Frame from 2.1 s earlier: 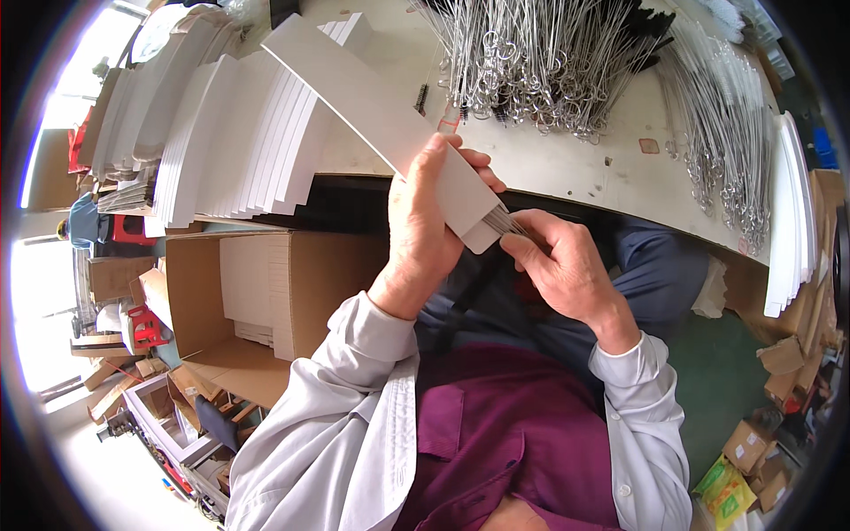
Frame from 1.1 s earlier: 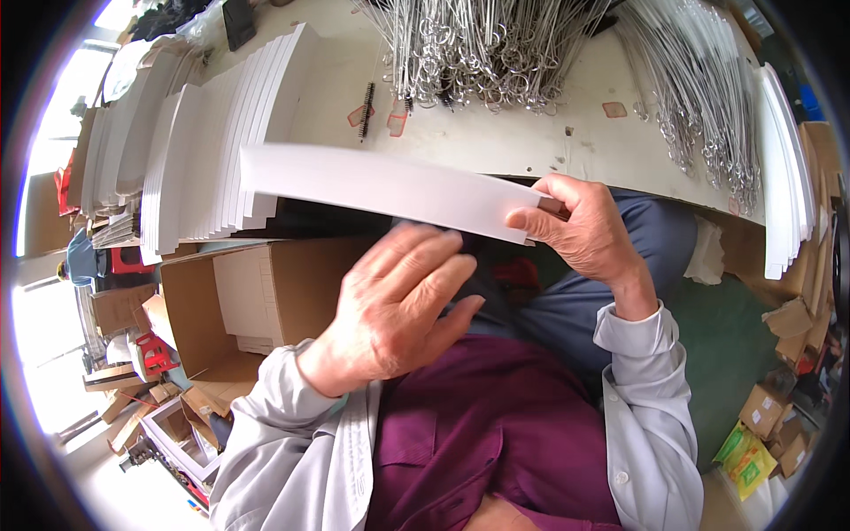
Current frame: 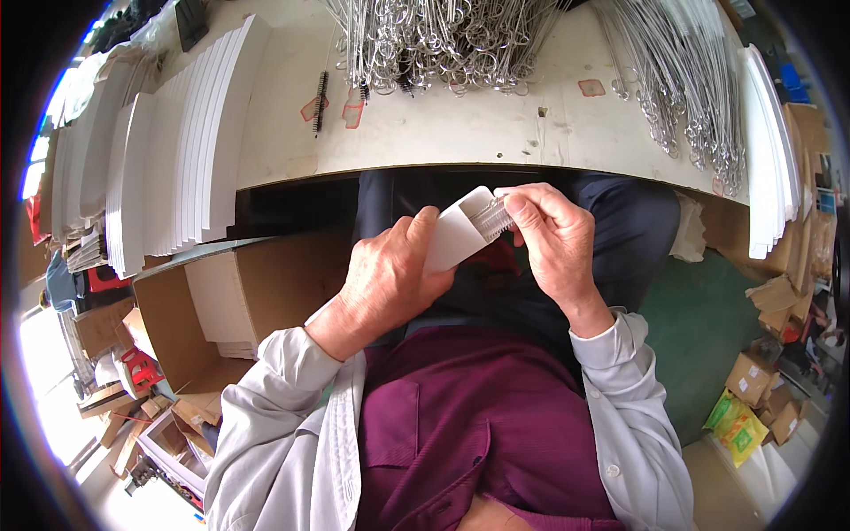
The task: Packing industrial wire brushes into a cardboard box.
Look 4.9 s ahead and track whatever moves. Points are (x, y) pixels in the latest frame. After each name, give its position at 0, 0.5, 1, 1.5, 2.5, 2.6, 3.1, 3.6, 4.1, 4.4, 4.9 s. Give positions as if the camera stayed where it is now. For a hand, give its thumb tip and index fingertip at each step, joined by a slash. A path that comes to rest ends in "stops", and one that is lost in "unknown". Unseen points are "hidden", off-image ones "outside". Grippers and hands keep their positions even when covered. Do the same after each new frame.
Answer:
long white cardboard box: (432, 247) (412, 260) (440, 253) (449, 250) (455, 246) (459, 247) (457, 250) (463, 250) (459, 252) (452, 247) (417, 268)
left hand: (442, 263)/(433, 213) (438, 273)/(434, 215) (441, 272)/(435, 224) (452, 273)/(439, 224) (469, 267)/(463, 201) (467, 269)/(465, 206) (472, 267)/(458, 207) (472, 264)/(460, 221) (472, 267)/(457, 219) (467, 261)/(451, 215) (430, 283)/(416, 251)
right hand: (509, 197)/(500, 197) (513, 187)/(514, 200) (490, 215)/(496, 212) (478, 224)/(483, 217) (496, 230)/(482, 211) (490, 234)/(479, 219) (476, 239)/(472, 228) (481, 229)/(480, 233) (475, 235)/(476, 230) (456, 252)/(461, 215) (490, 205)/(483, 176)

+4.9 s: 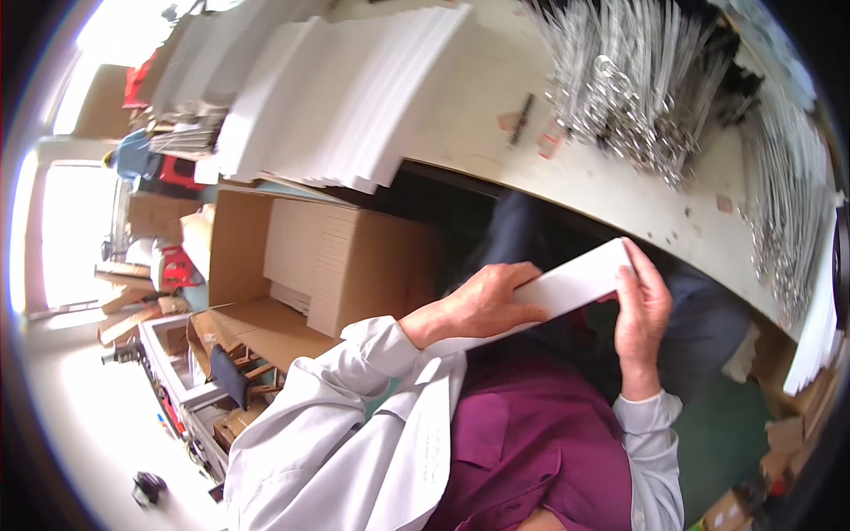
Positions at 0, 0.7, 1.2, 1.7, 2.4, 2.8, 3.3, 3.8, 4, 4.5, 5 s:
long white cardboard box: (538, 297) (275, 79) hidden hidden hidden hidden hidden hidden hidden hidden hidden
long white cardboard box: hidden hidden hidden (826, 297) (823, 294) (833, 297) (646, 247) (604, 222) (594, 223) (586, 218) (592, 222)
left hand: (544, 315)/(541, 283) (294, 84)/(283, 74) (420, 117)/(415, 85) (484, 115)/(477, 96) (480, 121)/(476, 107) (490, 125)/(493, 111) (636, 299)/(691, 253) (609, 255)/(650, 206) (609, 251)/(648, 210) (606, 253)/(647, 211) (612, 257)/(650, 217)
right hand: (620, 268)/(620, 242) (618, 201)/(618, 195) (622, 214)/(624, 209) (790, 348)/(808, 343) (794, 350)/(814, 345) (810, 339)/(830, 343) (675, 322)/(703, 276) (660, 290)/(695, 255) (659, 277)/(691, 253) (671, 271)/(674, 254) (681, 270)/(661, 261)

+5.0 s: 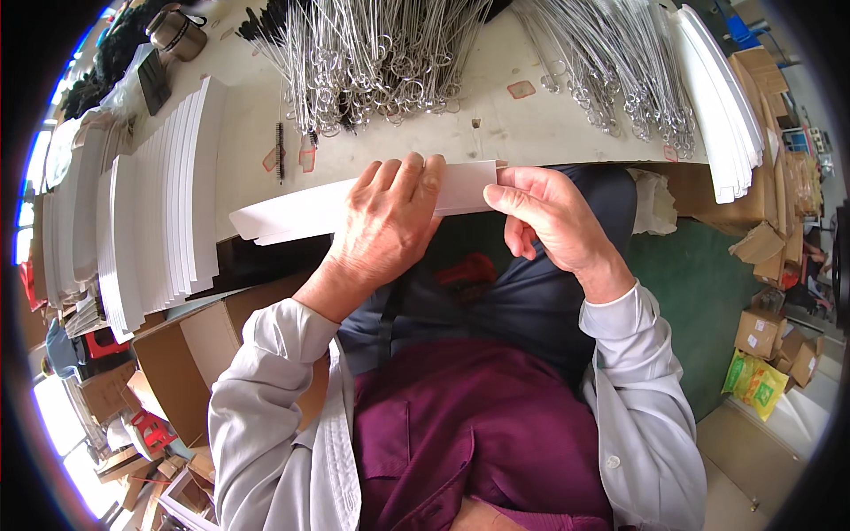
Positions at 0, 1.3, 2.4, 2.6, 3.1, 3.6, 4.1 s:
long white cardboard box: (379, 202) (417, 197) (417, 164) (414, 166) (420, 181) (405, 234) (418, 243)
left hand: (431, 214)/(436, 157) (433, 222)/(427, 157) (422, 195)/(405, 143) (388, 199)/(378, 147) (318, 230)/(319, 184) (425, 262)/(403, 213) (434, 271)/(403, 232)
right hand: (493, 185)/(479, 188) (471, 211)/(463, 153) (442, 202)/(431, 135) (447, 194)/(436, 135) (517, 174)/(514, 121) (476, 212)/(463, 168) (475, 225)/(485, 189)

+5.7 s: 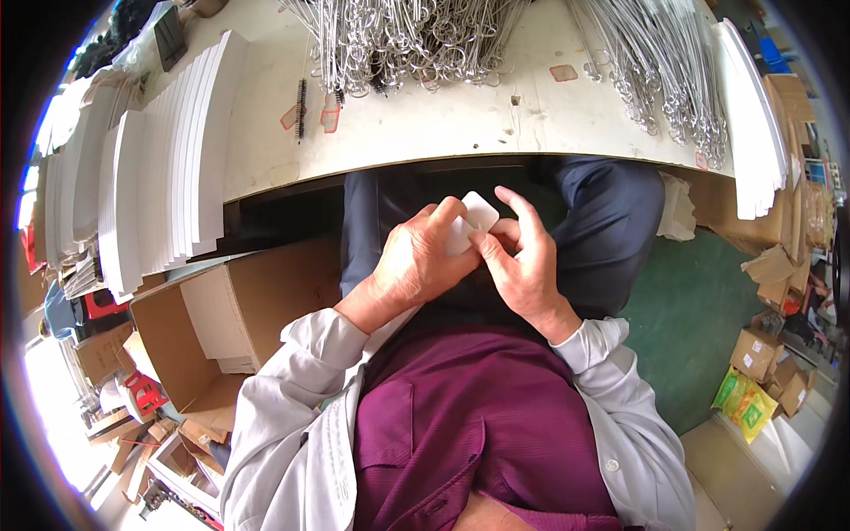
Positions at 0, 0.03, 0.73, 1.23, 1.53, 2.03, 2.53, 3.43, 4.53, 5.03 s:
long white cardboard box: (458, 234) (458, 234) (456, 240) (458, 246) (461, 248) (453, 246) (443, 244) (246, 154) (242, 139) (242, 139)
left hand: (474, 245)/(460, 216) (475, 245)/(461, 218) (475, 249)/(451, 200) (473, 260)/(450, 230) (472, 265)/(453, 234) (468, 259)/(445, 229) (461, 256)/(442, 223) (271, 83)/(238, 91) (332, 80)/(333, 80) (321, 68)/(326, 70)
right hand: (476, 229)/(481, 207) (476, 229)/(479, 208) (467, 230)/(464, 223) (470, 221)/(471, 226) (472, 220)/(476, 233) (453, 244)/(458, 214) (449, 247)/(451, 214) (514, 110)/(513, 102) stops

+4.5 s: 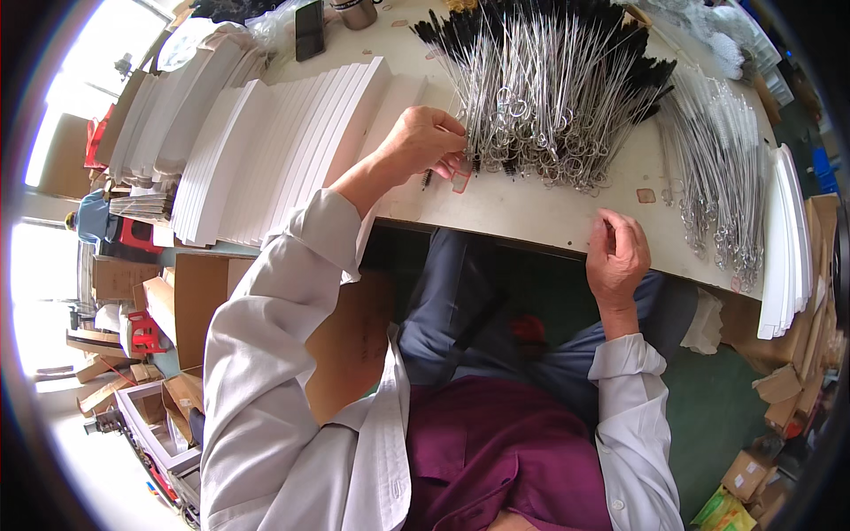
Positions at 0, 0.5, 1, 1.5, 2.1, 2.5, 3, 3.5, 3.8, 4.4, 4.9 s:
bunch of black-bristled wire brushes: hidden hidden (462, 78) (451, 53) (534, 141) (647, 208) (680, 228) (705, 236) (714, 237) (704, 225) (700, 220)
left hand: (461, 145)/(459, 143) (458, 132)/(457, 133) (461, 108)/(464, 120) (445, 94)/(462, 101) (493, 207)/(518, 211) (549, 242)/(559, 249) (579, 244)/(582, 266) (613, 299)/(608, 322) (630, 265)/(623, 269) (655, 175)/(633, 165) (628, 185)/(613, 186)
right hand: (600, 219)/(601, 211) (598, 219)/(599, 211) (593, 205)/(594, 196) (470, 120)/(476, 88) (568, 122)/(525, 112) (653, 189)/(625, 186) (691, 209)/(667, 204) (710, 232)/(689, 219) (716, 231)/(701, 221) (696, 226)/(680, 221) (692, 222)/(678, 217)

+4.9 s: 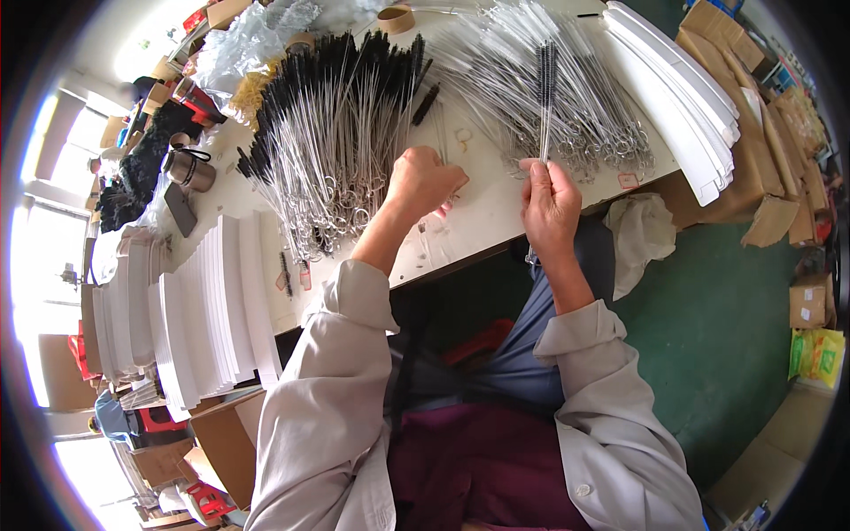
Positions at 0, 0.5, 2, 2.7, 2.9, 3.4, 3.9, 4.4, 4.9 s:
bunch of black-bristled wire brushes: (543, 153) (530, 142) (431, 283) (448, 289) (445, 285) (429, 284) (419, 296) (407, 296) (399, 309)
bunch of white-bristled wire brushes: (441, 139) (441, 159) (441, 315) (439, 305) (438, 301) (428, 298) (417, 297) (406, 298) (397, 310)
left hand: (452, 178)/(441, 188) (453, 198)/(448, 203) (374, 322)/(384, 320) (354, 279)/(365, 271) (348, 273)/(360, 264) (329, 267)/(343, 260) (364, 290)/(382, 287) (368, 302)/(366, 302) (288, 338)/(267, 338)
right hand: (535, 162)/(520, 168) (523, 146)/(509, 155) (451, 297)/(460, 305) (486, 310)/(472, 304) (488, 309)/(467, 297) (457, 306)/(437, 281) (434, 315)/(415, 302) (427, 317)/(414, 308) (412, 325)/(403, 324)

